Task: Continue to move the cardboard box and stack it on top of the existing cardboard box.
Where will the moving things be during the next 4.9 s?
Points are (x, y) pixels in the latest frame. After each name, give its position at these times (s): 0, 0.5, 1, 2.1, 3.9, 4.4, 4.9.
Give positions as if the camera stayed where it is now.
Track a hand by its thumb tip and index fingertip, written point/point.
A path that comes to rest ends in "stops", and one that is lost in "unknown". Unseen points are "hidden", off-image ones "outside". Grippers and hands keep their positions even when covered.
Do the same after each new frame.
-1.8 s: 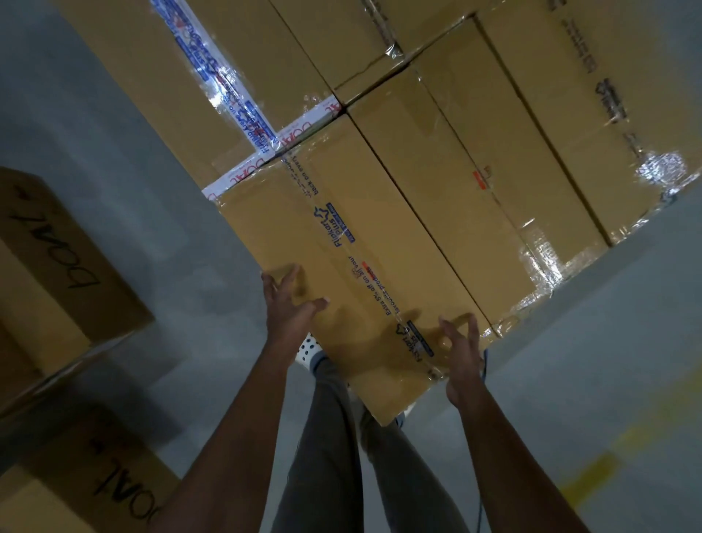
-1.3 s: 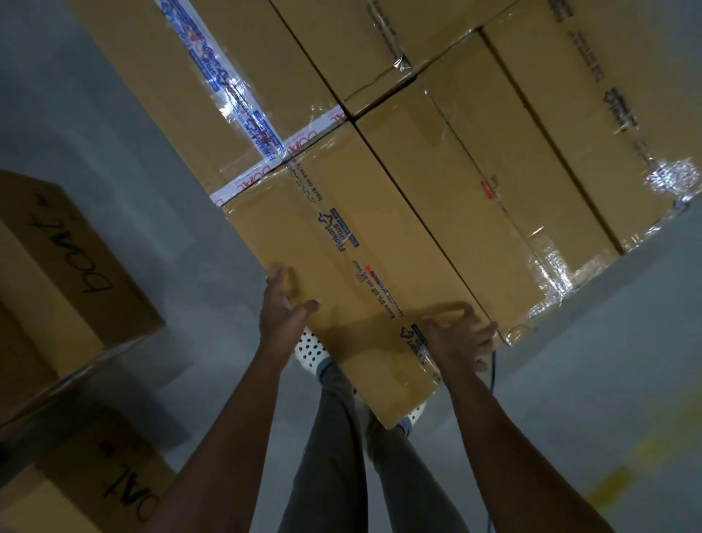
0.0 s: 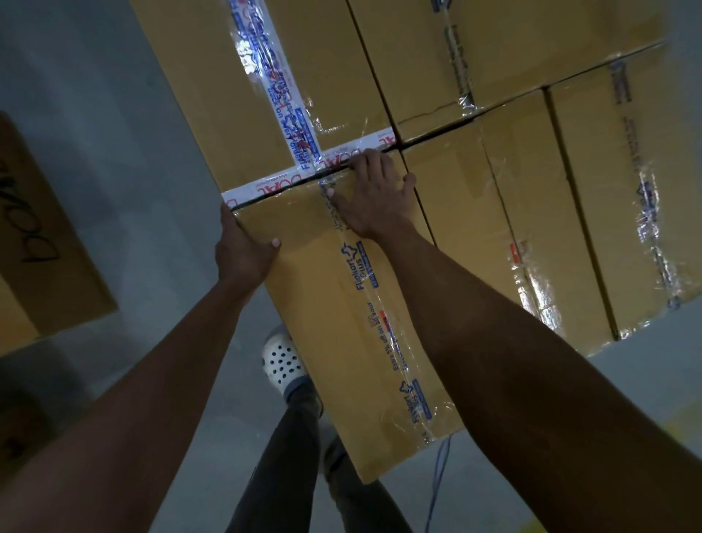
cardboard box with printed clear tape: (349, 302) (350, 306) (354, 311) (358, 314) (372, 313) stops
left hand: (278, 237)/(235, 199) (279, 238)/(219, 194) (278, 244)/(232, 201) (274, 246)/(216, 189) (342, 484)/(319, 488) (350, 484)/(379, 475) outside
right hand: (333, 189)/(356, 160) (327, 196)/(339, 145) (320, 184)/(344, 157) (375, 156)/(395, 140) (490, 459)/(465, 455) (483, 452)/(437, 439) outside

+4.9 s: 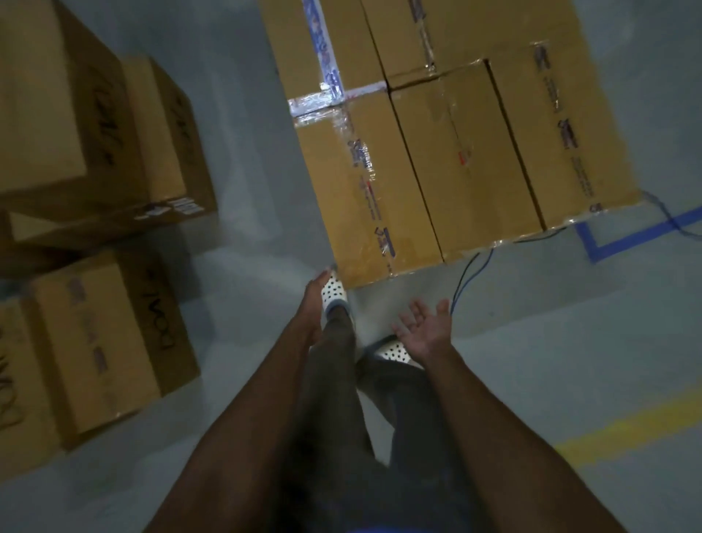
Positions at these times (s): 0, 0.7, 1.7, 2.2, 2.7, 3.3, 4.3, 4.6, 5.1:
sealed cardboard box with small red mark: (60, 110) (60, 110) (60, 110) (55, 112) (89, 127) (80, 165) (302, 285) (369, 303) (484, 280)
left hand: (332, 275)/(331, 283) (288, 295)/(283, 290) outside outside outside outside outside outside (542, 157)/(542, 168)
right hand: (442, 299)/(411, 303) (447, 297)/(404, 295) (55, 165)/(61, 198) (30, 119)/(37, 151) (57, 130)/(95, 155) outside (248, 413)/(402, 432) outside outside

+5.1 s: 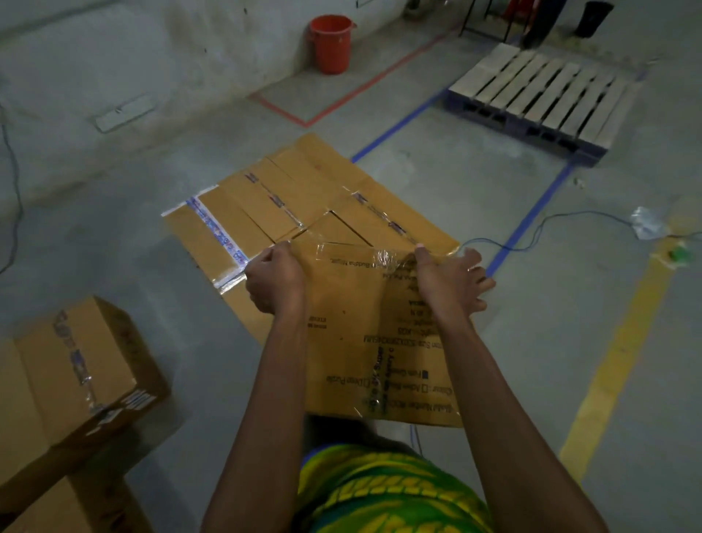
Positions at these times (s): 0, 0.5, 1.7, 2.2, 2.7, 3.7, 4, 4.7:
sealed cardboard box with small red mark: (373, 324) (428, 184) (467, 134) (427, 102) (324, 52) (323, 124) (334, 125) (335, 128)
left hand: (284, 243)/(289, 246) (349, 153)/(354, 150) (401, 153)/(400, 158) (355, 100)/(352, 110) (313, 114)/(301, 104) (307, 154)/(303, 158) (319, 159)/(315, 163) (319, 165)/(315, 167)
right hand: (420, 242)/(469, 251) (452, 130)/(466, 138) (455, 122)/(450, 137) (421, 85)/(415, 104) (347, 75)/(352, 76) (340, 123)/(343, 124) (353, 126)/(355, 125) (358, 135)/(359, 131)

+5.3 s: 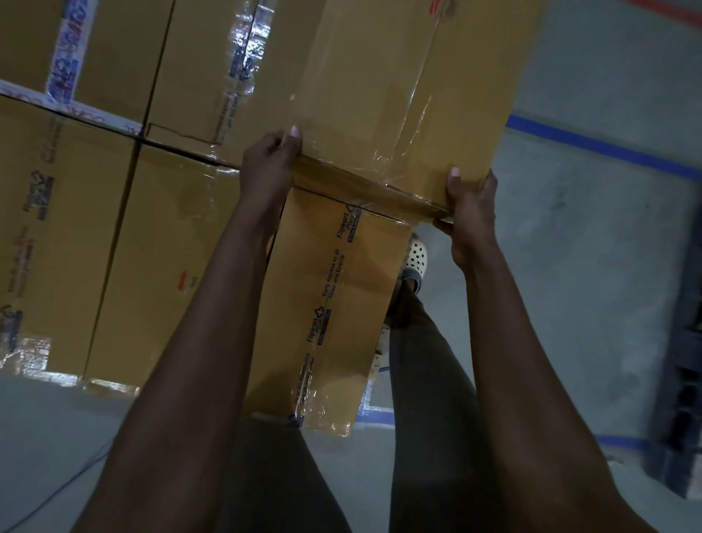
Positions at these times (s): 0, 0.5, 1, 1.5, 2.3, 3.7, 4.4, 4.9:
sealed cardboard box with small red mark: (411, 93) (405, 109) (407, 110) (407, 109) (417, 62) (417, 62) hidden hidden
left hand: (298, 132)/(306, 150) (294, 132)/(308, 145) (305, 138)/(299, 133) (301, 144)/(292, 138) (115, 383)/(138, 346) unknown
right hand: (453, 168)/(479, 162) (452, 166)/(480, 157) (458, 161)/(485, 155) (454, 167)/(483, 161) (263, 401)/(315, 358) outside unknown

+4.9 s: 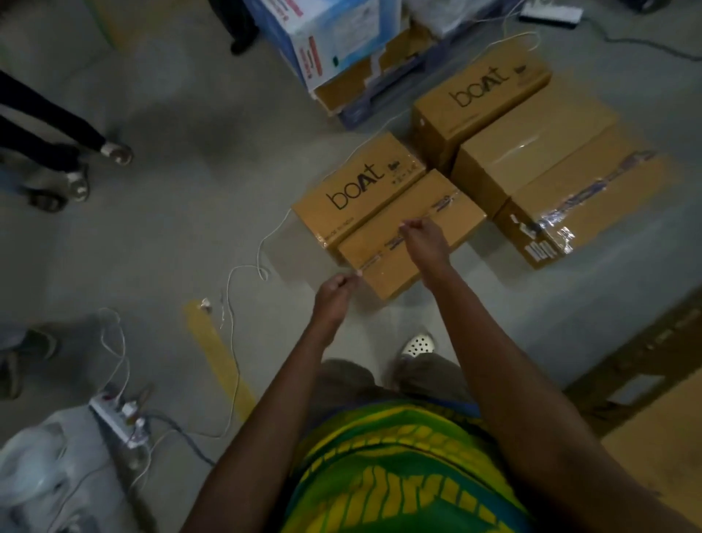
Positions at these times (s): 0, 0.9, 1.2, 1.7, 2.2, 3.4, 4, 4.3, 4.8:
boAt cardboard box with loose flaps: (356, 189) (355, 184) (367, 201) (372, 190) (338, 182) (361, 221) (348, 224) (346, 249) (393, 267)
left hand: (360, 274)/(364, 281) (302, 177)/(301, 182) (307, 198)/(296, 195) (310, 193)/(302, 180) (336, 96)/(333, 93) (361, 139)/(335, 82) (328, 103)/(321, 121) (335, 133)/(334, 155) (386, 144)/(385, 167)
right hand: (402, 223)/(402, 223) (312, 197)/(317, 204) (327, 224)/(345, 237) (335, 205)/(343, 218) (376, 125)/(385, 140) (361, 159)/(403, 142) (375, 119)/(383, 141) (383, 167)/(408, 209) (453, 226)/(452, 269)

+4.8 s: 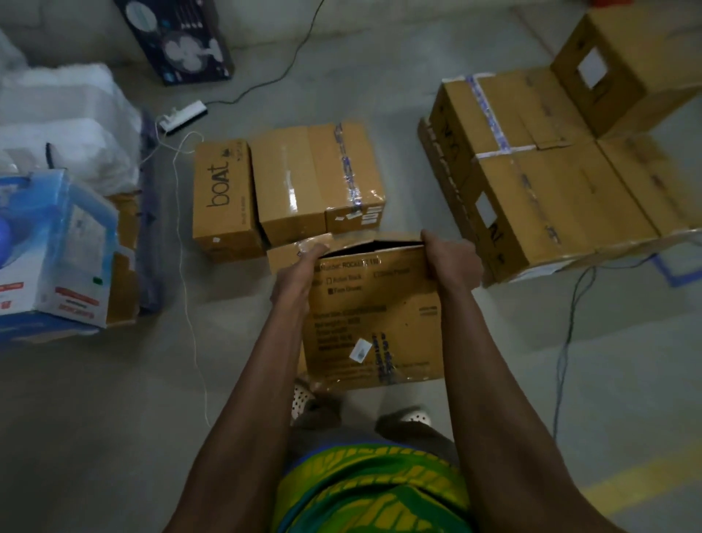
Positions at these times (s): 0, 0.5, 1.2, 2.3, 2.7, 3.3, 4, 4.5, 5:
boAt cardboard box with loose flaps: (373, 313) (611, 252) outside outside outside outside (640, 26) (611, 71) (608, 77)
left hand: (327, 243)/(317, 264) (596, 167)/(547, 184) outside/(692, 140) outside outside outside (626, 46)/(606, 46) (600, 93)/(581, 103) (593, 90)/(581, 94)
right hand: (426, 227)/(444, 249) outside outside outside outside outside (670, 46)/(666, 44) (634, 106)/(631, 88) (631, 93)/(628, 77)

